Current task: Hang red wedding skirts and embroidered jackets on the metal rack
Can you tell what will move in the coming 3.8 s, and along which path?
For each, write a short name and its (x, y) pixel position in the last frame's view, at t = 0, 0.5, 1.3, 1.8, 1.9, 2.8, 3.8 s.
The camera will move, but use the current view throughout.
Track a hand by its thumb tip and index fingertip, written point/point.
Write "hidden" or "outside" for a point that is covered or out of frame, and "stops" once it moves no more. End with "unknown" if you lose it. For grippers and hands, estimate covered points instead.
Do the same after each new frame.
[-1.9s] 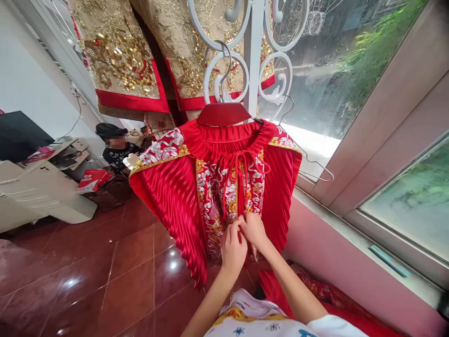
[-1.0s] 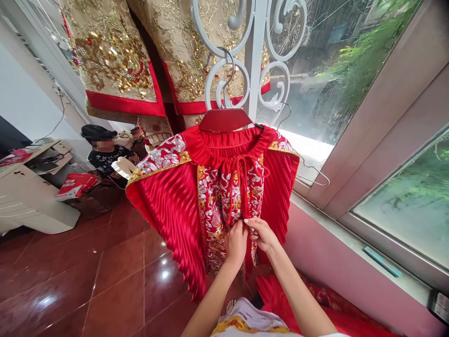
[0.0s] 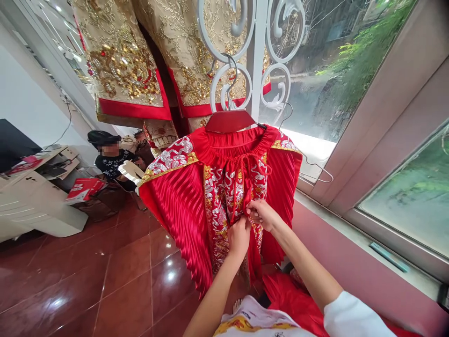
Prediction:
red pleated embroidered skirt: (227, 194) (228, 193) (229, 196) (228, 197) (229, 197) (231, 208) (237, 211)
left hand: (246, 222)/(247, 221) (249, 229)/(249, 233) (248, 234)/(249, 236) (251, 232)/(252, 235) (252, 229)/(252, 237) (198, 134)/(194, 136) (169, 175)/(149, 158)
right hand: (248, 206)/(250, 212) (287, 120)/(279, 135) (249, 187)/(258, 193) (263, 139)/(264, 146) (268, 124)/(269, 141) (262, 111)/(262, 115) (291, 152)/(297, 130)

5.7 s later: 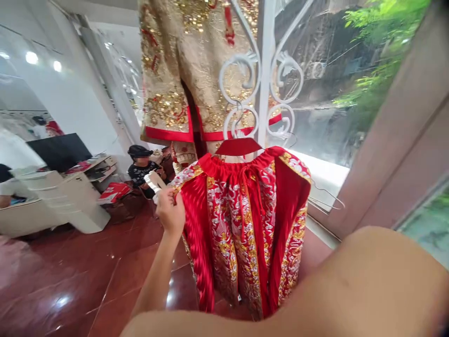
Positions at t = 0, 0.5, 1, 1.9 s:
left hand: (180, 191)/(178, 189) (188, 200)/(168, 190) (186, 185)/(168, 168) (213, 165)/(211, 150)

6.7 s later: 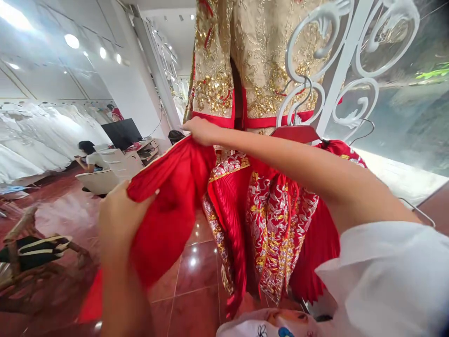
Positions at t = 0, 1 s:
red embroidered jacket: (168, 206) (242, 216)
left hand: (150, 185)/(139, 183) (225, 197)/(205, 179)

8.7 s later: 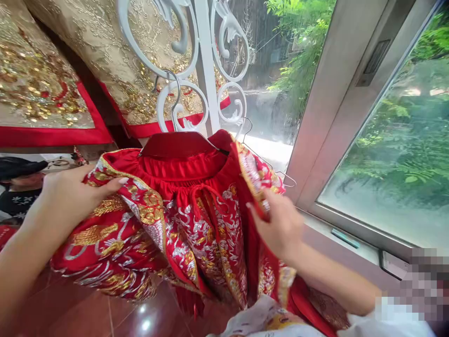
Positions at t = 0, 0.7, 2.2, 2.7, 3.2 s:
red embroidered jacket: (140, 229) (223, 224) (217, 215) (204, 214) (188, 234)
right hand: (261, 194)/(265, 182) (226, 213)/(217, 226) (248, 197)/(264, 214) (273, 170)/(273, 180) (277, 205)/(273, 213)

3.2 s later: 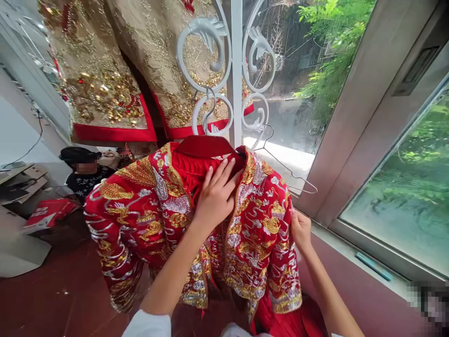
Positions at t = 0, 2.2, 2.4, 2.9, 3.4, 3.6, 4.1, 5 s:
red embroidered jacket: (203, 225) (223, 223) (225, 227) (219, 219) (224, 206) (215, 210) (213, 204) (207, 203)
left hand: (227, 189)/(237, 177) (137, 165)/(145, 186) (136, 175)/(138, 180) (204, 229)/(205, 233) (226, 224)/(228, 222) (221, 275)/(222, 288) unknown
right hand: (290, 212)/(286, 221) (270, 165)/(270, 165) (271, 171)/(276, 160) (251, 211)/(249, 204) (234, 227)/(230, 214) (251, 276)/(250, 276) (257, 278)/(254, 279) (253, 289)/(251, 261)

